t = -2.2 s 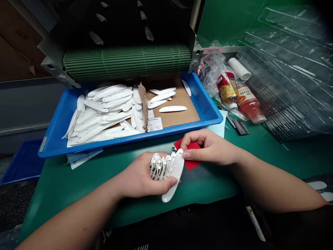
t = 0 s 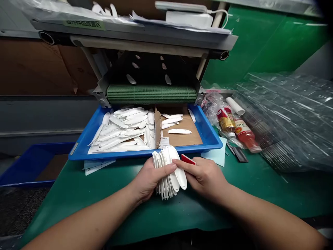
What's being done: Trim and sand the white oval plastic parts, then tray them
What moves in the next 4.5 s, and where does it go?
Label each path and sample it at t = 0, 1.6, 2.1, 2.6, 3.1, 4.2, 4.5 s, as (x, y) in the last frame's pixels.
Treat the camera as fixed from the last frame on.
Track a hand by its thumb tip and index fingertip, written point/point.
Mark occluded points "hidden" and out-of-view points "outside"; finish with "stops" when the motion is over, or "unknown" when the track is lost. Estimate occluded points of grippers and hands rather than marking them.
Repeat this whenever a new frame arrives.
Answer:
bunch of white oval plastic parts: (166, 173) (175, 189) (178, 191) (179, 193) (176, 191) (174, 179) (174, 181)
red sanding pad: (188, 160) (203, 171) (199, 167) (198, 172) (199, 169) (198, 169) (195, 170)
left hand: (178, 163)/(176, 157) (172, 184)/(182, 180) (174, 182)/(182, 183) (173, 183)/(181, 186) (171, 185)/(182, 184) (178, 185)/(177, 187) (185, 188)/(181, 175)
right hand: (184, 167)/(174, 160) (192, 158)/(181, 160) (190, 160)/(182, 160) (191, 171)/(185, 170) (192, 168)/(186, 168) (190, 173)/(186, 167) (185, 168)/(184, 169)

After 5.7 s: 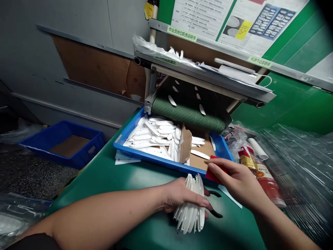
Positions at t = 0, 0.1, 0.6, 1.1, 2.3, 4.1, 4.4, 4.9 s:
bunch of white oval plastic parts: (190, 203) (190, 205) (189, 199) (189, 197) (191, 185) (199, 200) stops
red sanding pad: (214, 170) (193, 154) hidden hidden (217, 165) (219, 189) (218, 189) (225, 196)
left hand: (212, 208)/(207, 195) (211, 208)/(208, 196) (206, 199)/(203, 189) (207, 194)/(201, 185) (206, 183)/(200, 176) (195, 194)/(199, 196) (194, 192)/(200, 194) (196, 192)/(204, 194)
right hand: (208, 165)/(204, 165) (188, 152)/(186, 152) (161, 135)/(165, 131) (161, 135)/(165, 131) (212, 159)/(215, 172) (214, 182)/(207, 180) (212, 185)/(206, 181) (218, 179)/(207, 179)

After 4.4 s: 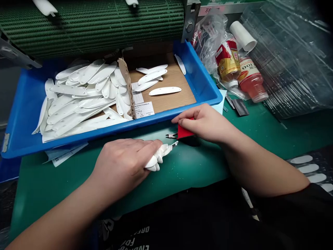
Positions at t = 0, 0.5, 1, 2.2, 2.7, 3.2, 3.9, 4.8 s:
bunch of white oval plastic parts: (159, 156) (156, 160) (158, 158) (154, 162) (155, 164) (159, 161) (154, 153) (149, 148)
red sanding pad: (185, 129) (187, 140) (188, 139) (184, 142) (189, 135) (186, 131) (187, 130) (194, 132)
left hand: (152, 153)/(161, 150) (152, 154)/(163, 150) (154, 154)/(162, 151) (155, 155)/(164, 152) (154, 156)/(163, 154) (156, 157)/(164, 154) (149, 156)/(156, 151) (157, 158)/(154, 154)
right hand: (177, 128)/(171, 127) (172, 124)/(163, 129) (177, 139)/(171, 138) (170, 126)/(161, 129) (173, 122)/(163, 125) (178, 133)/(172, 131) (180, 136)/(174, 137) (183, 132)/(182, 135)

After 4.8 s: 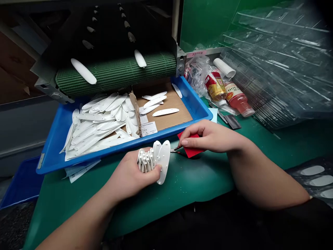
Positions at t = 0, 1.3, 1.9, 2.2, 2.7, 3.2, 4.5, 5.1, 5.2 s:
bunch of white oval plastic parts: (155, 160) (158, 164) (156, 163) (159, 166) (158, 166) (158, 163) stops
red sanding pad: (191, 145) (209, 140) stops
black-handled cutting pliers: (177, 150) hidden (181, 150) (184, 152) (185, 159) (181, 163) (179, 159) (178, 163) (178, 162)
left hand: (161, 169)/(159, 166) (171, 163)/(167, 152) (170, 157)/(169, 151) (173, 162)/(168, 156) (171, 156)/(167, 155) (171, 155)/(167, 150) stops
right hand: (180, 146)/(181, 148) (170, 162)/(176, 164) (183, 155)/(185, 148) (193, 159)/(188, 149) (191, 164)/(183, 157) (185, 166)/(176, 158) (183, 163)/(175, 156) (180, 165)/(175, 158) (181, 166)/(175, 159)

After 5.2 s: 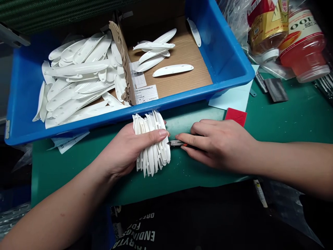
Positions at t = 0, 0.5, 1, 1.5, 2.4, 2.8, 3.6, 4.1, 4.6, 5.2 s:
black-handled cutting pliers: (183, 144) (184, 142) (185, 140) (183, 143) (181, 142) (190, 130) (188, 136) (181, 144) (180, 146) (186, 136)
right hand: (185, 149)/(178, 139) (189, 146)/(179, 136) (189, 144)/(178, 134) (187, 146)/(178, 136) (185, 147)/(180, 138) (193, 135)/(184, 126) (192, 140)/(183, 131) (185, 149)/(177, 138) (185, 149)/(177, 138) (189, 140)/(180, 130)

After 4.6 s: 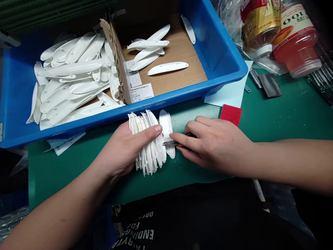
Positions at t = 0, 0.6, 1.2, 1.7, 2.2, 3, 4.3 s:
black-handled cutting pliers: (176, 144) (181, 133) (177, 145) (175, 146) (175, 145) (176, 142) (179, 133)
left hand: (167, 130)/(162, 127) (166, 129)/(164, 125) (165, 127)/(162, 122) (165, 126)/(161, 121) (166, 126)/(160, 121) (165, 125)/(158, 119) (160, 133)/(156, 122)
right hand: (181, 147)/(174, 136) (185, 137)/(176, 128) (180, 149)/(171, 139) (178, 150)/(170, 139) (179, 151)/(171, 138) (179, 149)/(170, 137) (181, 139)/(172, 128)

